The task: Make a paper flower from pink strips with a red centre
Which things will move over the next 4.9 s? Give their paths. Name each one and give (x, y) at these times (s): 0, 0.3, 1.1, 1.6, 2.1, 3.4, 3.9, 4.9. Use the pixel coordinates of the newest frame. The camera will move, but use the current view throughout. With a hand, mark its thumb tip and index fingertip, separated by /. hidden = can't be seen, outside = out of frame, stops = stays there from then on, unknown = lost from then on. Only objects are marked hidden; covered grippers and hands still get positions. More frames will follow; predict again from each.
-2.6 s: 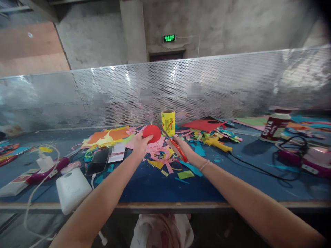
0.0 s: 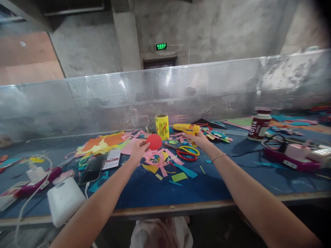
yellow hot glue gun: (187, 129) (178, 136) (177, 137) (177, 137) (177, 137) (175, 139) (174, 141) (172, 144)
right hand: (183, 134)/(183, 134) (175, 141)/(174, 138) (174, 142)/(172, 139) (174, 142)/(172, 139) (174, 141)/(173, 138) (171, 145)/(170, 141) (171, 146)/(168, 143) (171, 149)/(167, 146)

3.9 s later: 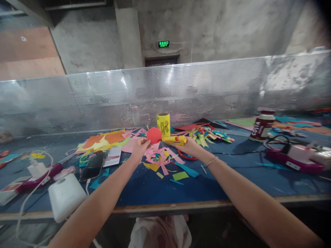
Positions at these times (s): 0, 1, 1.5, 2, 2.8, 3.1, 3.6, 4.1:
red paper circle: (154, 135) (155, 136) (152, 135) (152, 135) (158, 134) (157, 133) (169, 124) (168, 125)
yellow hot glue gun: (175, 140) (174, 143) (177, 140) (197, 140) (202, 150) stops
left hand: (152, 140)/(150, 141) (151, 140)/(151, 140) (148, 140)/(147, 140) (147, 139)/(147, 139) (155, 142)/(156, 142) (155, 142)/(155, 142) (154, 149)/(153, 149) (151, 152)/(152, 147)
right hand: (173, 145)/(169, 142) (172, 147)/(168, 145) (175, 144)/(174, 141) (201, 148)/(200, 147) (156, 142)/(157, 142) (156, 139)/(155, 141) (173, 129)/(173, 132) (174, 130)/(175, 131)

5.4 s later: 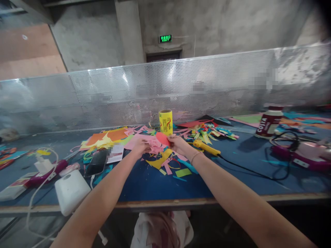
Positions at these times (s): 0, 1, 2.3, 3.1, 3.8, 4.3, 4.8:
red paper circle: (163, 138) (161, 149) (161, 149) (163, 144) (163, 144) (158, 135) (159, 134)
pink paper strip flower: (156, 145) (155, 153) (156, 153) (158, 146) (156, 146) (153, 144) (154, 143)
left hand: (153, 144)/(148, 142) (155, 153)/(154, 150) (155, 148)/(154, 146) (157, 140)/(157, 138) (157, 140)/(156, 139) (151, 136)/(150, 135) (153, 138)/(149, 134)
right hand: (166, 138)/(168, 138) (163, 141)/(162, 145) (163, 141)/(164, 138) (162, 138)/(163, 137) (161, 138)/(161, 135) (160, 141)/(163, 138) (161, 139)/(164, 134)

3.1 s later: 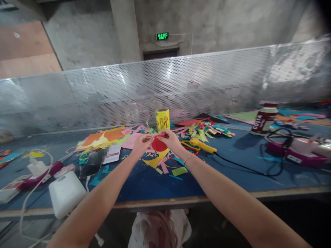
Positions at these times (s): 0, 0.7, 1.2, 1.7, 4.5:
red paper circle: (159, 143) (159, 143) (154, 134) (155, 133) (154, 153)
left hand: (153, 139)/(153, 137) (153, 140)/(153, 138) (148, 135)/(146, 134) (149, 137)/(146, 133) (159, 154)/(161, 153)

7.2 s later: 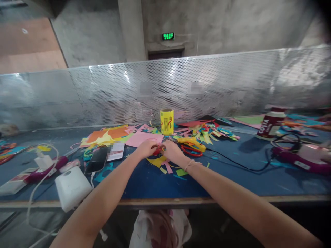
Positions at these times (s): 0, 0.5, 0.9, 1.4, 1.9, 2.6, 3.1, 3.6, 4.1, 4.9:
yellow hot glue gun: (192, 143) (192, 143) (192, 143) (192, 143) (192, 143) (187, 140) (187, 130) (171, 138) stops
right hand: (161, 150)/(160, 149) (163, 149)/(161, 149) (162, 149)/(160, 150) (165, 146)/(164, 147) (189, 135)/(189, 132) (184, 144)/(191, 146) (188, 137)/(194, 134) (177, 144)/(179, 139) stops

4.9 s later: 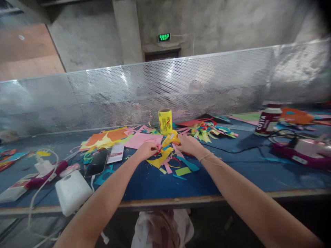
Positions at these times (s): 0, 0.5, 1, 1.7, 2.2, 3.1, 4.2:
left hand: (157, 151)/(158, 154) (158, 152)/(157, 155) (149, 150)/(153, 153) (153, 149)/(153, 153) (154, 148)/(153, 152) (155, 148)/(154, 152) (157, 149)/(155, 150)

